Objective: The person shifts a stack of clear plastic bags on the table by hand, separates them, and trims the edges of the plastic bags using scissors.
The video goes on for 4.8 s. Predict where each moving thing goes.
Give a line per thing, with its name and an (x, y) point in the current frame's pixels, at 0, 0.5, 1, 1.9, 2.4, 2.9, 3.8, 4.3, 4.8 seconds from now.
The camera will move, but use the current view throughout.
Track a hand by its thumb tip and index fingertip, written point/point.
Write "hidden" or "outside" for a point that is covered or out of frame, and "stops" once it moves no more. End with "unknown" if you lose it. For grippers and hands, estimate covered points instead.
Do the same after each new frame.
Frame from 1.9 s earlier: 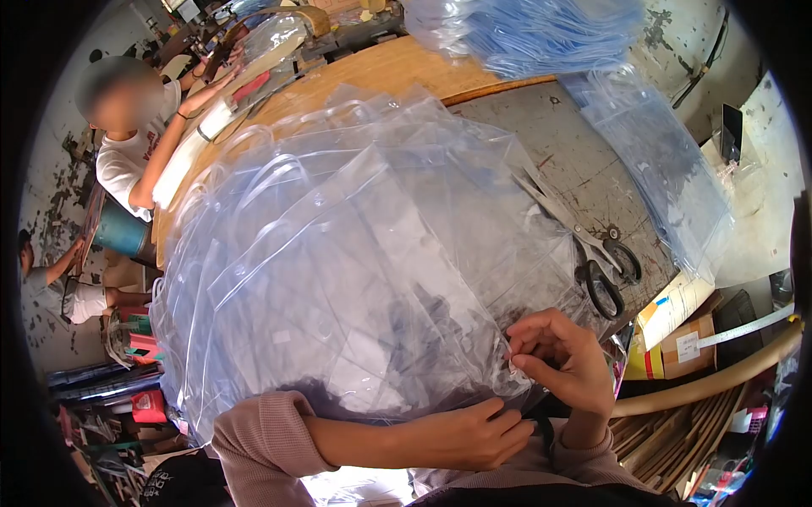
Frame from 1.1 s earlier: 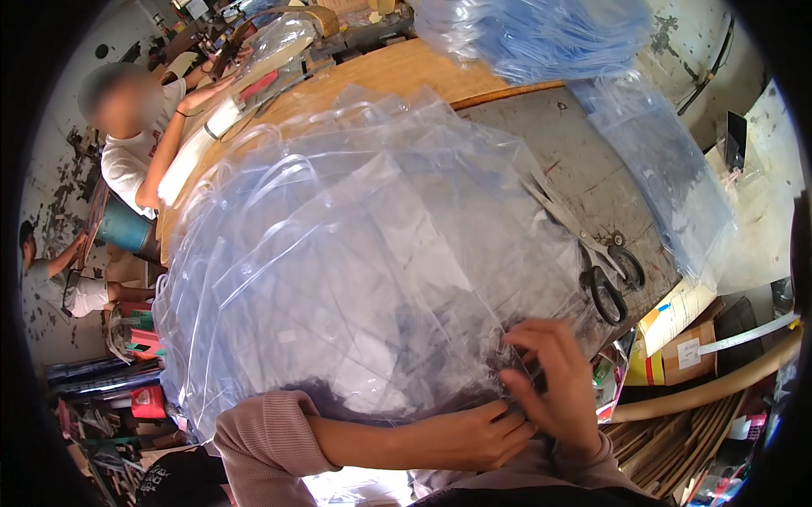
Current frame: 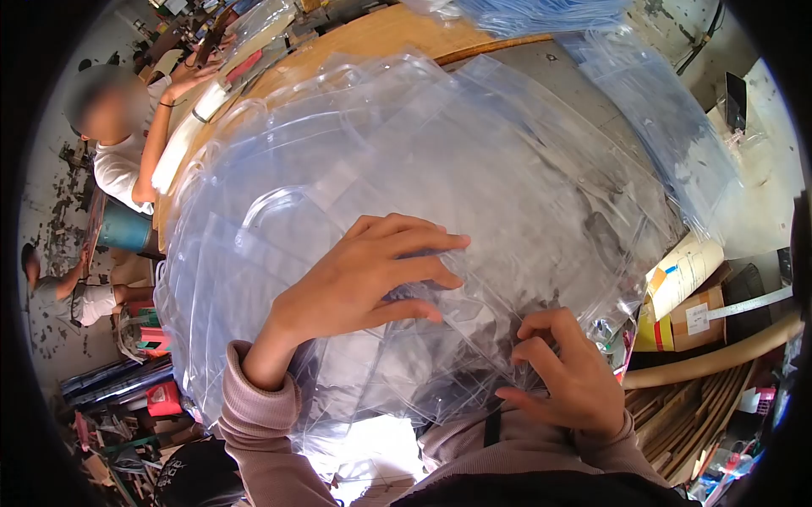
clear plastic bag: (488, 209) (494, 210) (494, 207) (506, 211) (493, 203) (498, 208) (396, 245) (361, 355) (381, 317)
left hand: (433, 323)/(452, 287) (451, 296)/(449, 262) (453, 286)/(457, 249) (479, 308)/(469, 290) (441, 272)/(421, 261) (410, 247)/(393, 238) (206, 381)/(188, 378) (520, 417)/(517, 380) (474, 277)/(480, 261)
right hand: (506, 393)/(520, 357) (554, 338)/(549, 342) (558, 327)/(544, 332) (556, 352)/(553, 341) (555, 342)/(556, 338) (559, 337)/(561, 335) (551, 322)/(552, 310) (502, 382)/(494, 337) (549, 297)/(548, 280)

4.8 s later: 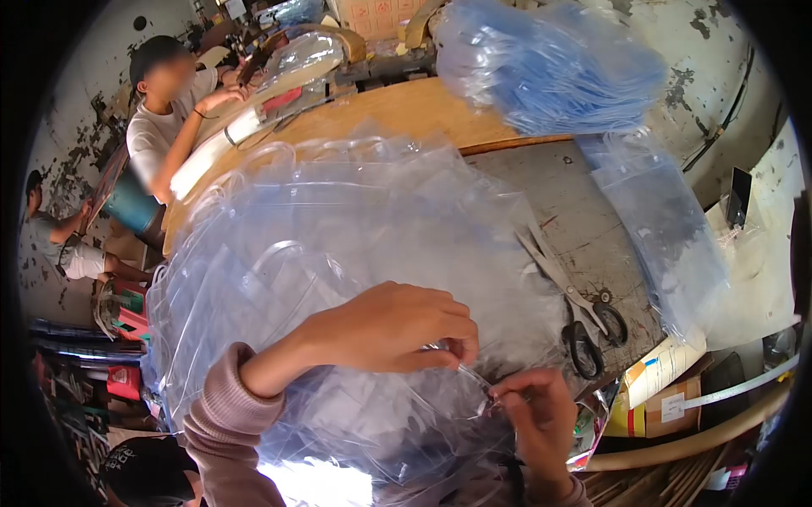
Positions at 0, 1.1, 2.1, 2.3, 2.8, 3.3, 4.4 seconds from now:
black-handled scissors: (572, 294) (615, 289) (513, 445) (507, 442) (493, 441) (488, 438) (508, 428)
left hand: (455, 368)/(463, 356) (438, 364)/(442, 358) (444, 395)/(451, 377) (425, 388)/(434, 374) (438, 407)/(448, 400) (439, 405)/(445, 398) (391, 347)/(378, 314)
right hand: (518, 393)/(520, 379) (624, 313)/(622, 274) (510, 495)/(522, 445) (502, 485)/(518, 439) (500, 473)/(514, 431) (495, 471)/(512, 427) (504, 492)/(516, 435)

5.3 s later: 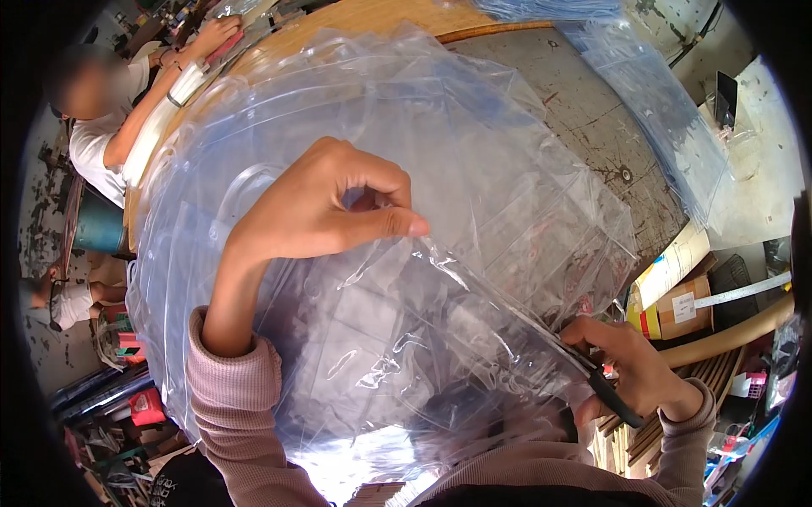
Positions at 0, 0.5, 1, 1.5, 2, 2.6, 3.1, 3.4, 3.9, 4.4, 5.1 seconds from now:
black-handled scissors: (571, 357) (582, 339) (560, 346) (545, 343) (553, 348) (538, 339) (538, 338) (540, 328) (544, 330) (537, 336) (546, 343)
clear plastic bag: (374, 336) (371, 324) (379, 324) (374, 324) (386, 320) (380, 319) (382, 316) (404, 310) (391, 313) stops
left hand: (418, 238)/(381, 234) (480, 309)/(476, 290) (474, 310)/(485, 294) (472, 314)/(493, 303) (501, 328)/(512, 312) (490, 318)/(509, 310) (500, 312)/(509, 305) (454, 266)/(485, 253) (406, 247)/(434, 240) (397, 249)/(428, 249) (408, 250)/(429, 251)
right hand: (563, 433)/(562, 352) (572, 418)/(578, 339) (560, 407)/(579, 338) (550, 392)/(576, 336) (559, 394)/(583, 335) (542, 388)/(568, 328) (540, 388)/(566, 331) (546, 381)/(570, 323) (543, 384)/(573, 322) (540, 393)/(567, 328) (548, 394)/(574, 332)

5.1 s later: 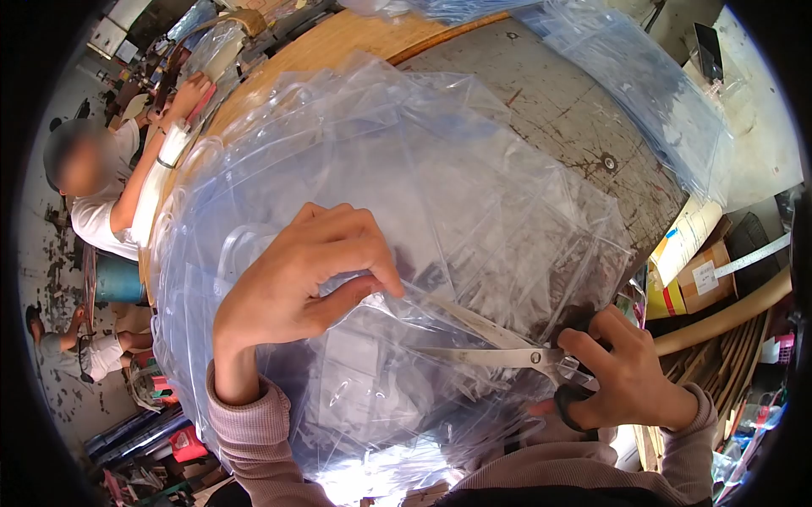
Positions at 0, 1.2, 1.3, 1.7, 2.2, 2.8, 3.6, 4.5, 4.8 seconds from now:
black-handled scissors: (535, 357) (528, 355) (526, 357) (524, 356) (525, 356) (524, 351) (601, 304) (536, 353) (527, 352)
left hand: (376, 292)/(390, 294) (466, 343)/(474, 331) (467, 344)/(475, 333) (465, 340)/(477, 331) (465, 340)/(477, 332) (456, 339)/(473, 330) (461, 336)/(466, 317) (464, 348)/(485, 336) (465, 348)/(481, 340)
right hand: (544, 407)/(562, 345) (540, 404)/(559, 343) (538, 404)/(556, 345) (536, 406)/(552, 346) (543, 404)/(553, 346) (533, 403)/(552, 345) (578, 377)/(619, 310) (549, 390)/(567, 347) (543, 390)/(560, 344)

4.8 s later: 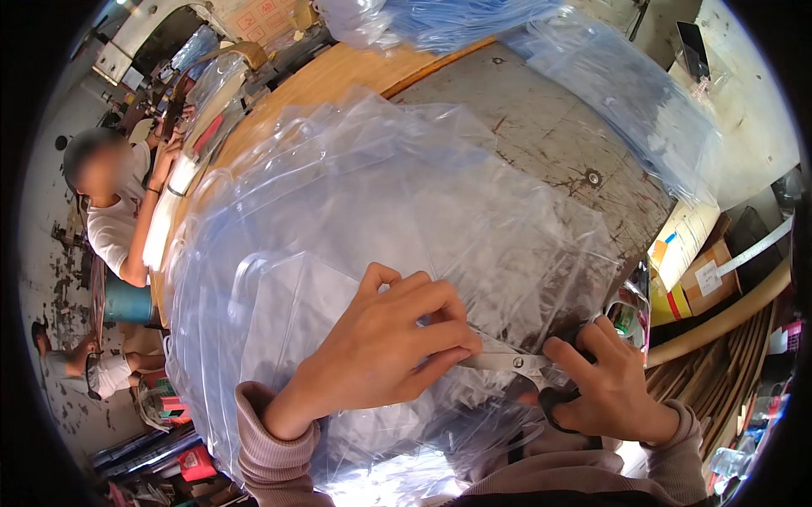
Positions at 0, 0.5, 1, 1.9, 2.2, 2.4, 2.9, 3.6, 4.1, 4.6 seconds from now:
black-handled scissors: (519, 363) (515, 361) (511, 359) (518, 361) (512, 361) (512, 360) (510, 361) (506, 362) (503, 362) (514, 350)
left hand: (457, 359)/(470, 351) (445, 348)/(467, 341) (445, 347)/(466, 339) (447, 354)/(459, 336) (448, 353)/(460, 341) (447, 352)/(460, 339) (453, 348)/(457, 339) (454, 348)/(453, 342) (451, 347)/(450, 346) (436, 333)/(448, 319)
right hand: (537, 398)/(549, 354) (535, 401)/(545, 354) (522, 403)/(539, 348) (529, 406)/(548, 351) (527, 408)/(539, 354) (526, 407)/(541, 354) (528, 406)/(539, 351) (515, 409)/(534, 350) (516, 405)/(540, 352) (529, 395)/(545, 339)

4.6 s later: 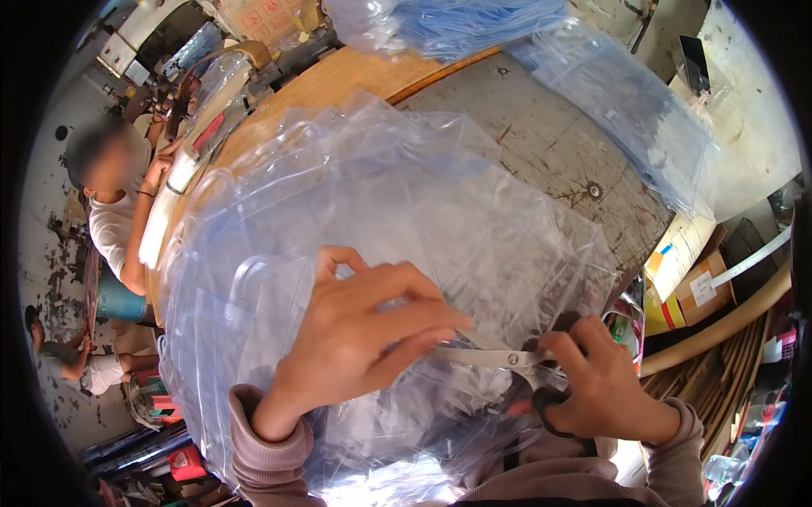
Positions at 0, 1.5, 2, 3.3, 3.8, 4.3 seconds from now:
black-handled scissors: (514, 359) (560, 198) stops
clear plastic bag: (368, 373) (363, 367) (360, 365) (350, 357) (371, 374) (356, 369)
left hand: (440, 341)/(453, 328) (452, 342)/(440, 334) (476, 389)/(457, 387) (451, 385)/(464, 368) (470, 396)/(500, 358) (468, 373)/(479, 344)
right hand: (528, 403)/(545, 348) (490, 340)/(479, 325) (462, 275)/(449, 265) (462, 325)/(448, 313) (240, 184)/(230, 168) (579, 146)/(582, 135)

